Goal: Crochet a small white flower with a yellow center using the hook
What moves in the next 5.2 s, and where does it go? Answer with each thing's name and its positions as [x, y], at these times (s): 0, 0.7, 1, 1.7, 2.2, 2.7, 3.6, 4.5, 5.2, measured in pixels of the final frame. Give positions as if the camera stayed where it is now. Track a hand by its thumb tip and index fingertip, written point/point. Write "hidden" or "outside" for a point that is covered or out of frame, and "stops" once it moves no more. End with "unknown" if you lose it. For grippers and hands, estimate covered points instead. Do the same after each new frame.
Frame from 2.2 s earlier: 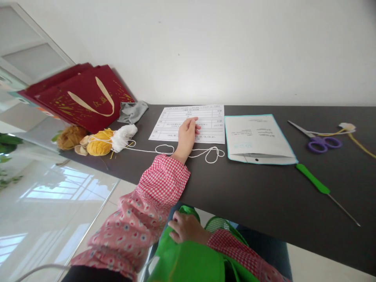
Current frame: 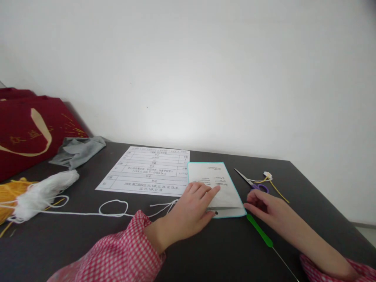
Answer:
green-handled crochet hook: [269, 242] [256, 213] [262, 204] [280, 174] [270, 188] [253, 196] [260, 197] [259, 200] [264, 201]
small white and yellow crochet flower: [268, 175] [268, 175] [268, 175] [257, 175] [237, 184] [229, 185] [234, 187] [235, 187] [238, 189]
left hand: [213, 213]/[222, 189] [200, 192]/[207, 187] [207, 200]/[215, 198] [218, 180]/[223, 170] [245, 185]/[238, 174] [232, 183]/[229, 173] [235, 191]/[231, 173] [237, 194]/[233, 174] [233, 198]/[235, 175]
right hand: [245, 204]/[249, 208] [259, 212]/[262, 214] unknown

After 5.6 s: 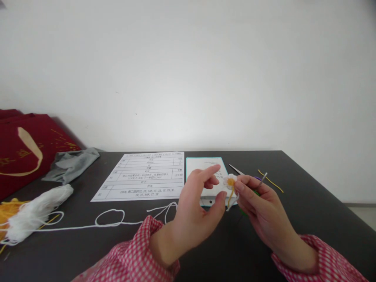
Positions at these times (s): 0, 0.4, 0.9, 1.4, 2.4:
green-handled crochet hook: [256, 192] [253, 193] [247, 194] [248, 197] [251, 200]
small white and yellow crochet flower: [231, 183] [228, 185] [229, 190] [228, 191] [228, 193]
left hand: [220, 191]/[221, 167] [221, 190]/[230, 173] [222, 194]/[233, 174] [218, 193]/[224, 167] [216, 195]/[219, 168]
right hand: [235, 182]/[235, 188] [233, 184]/[234, 193] [228, 190]/[230, 198] [228, 193]/[228, 196] [228, 195]/[228, 200]

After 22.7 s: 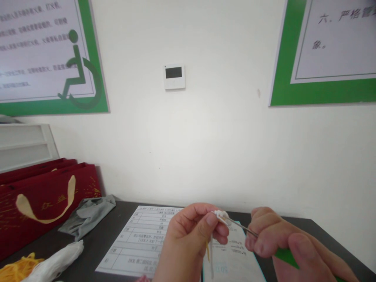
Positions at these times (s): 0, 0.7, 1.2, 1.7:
green-handled crochet hook: [277, 251] [277, 249] [279, 259] [277, 258]
right hand: [298, 237]/[264, 261] [287, 231]/[262, 257] [290, 249]/[261, 266] [292, 246]/[265, 268]

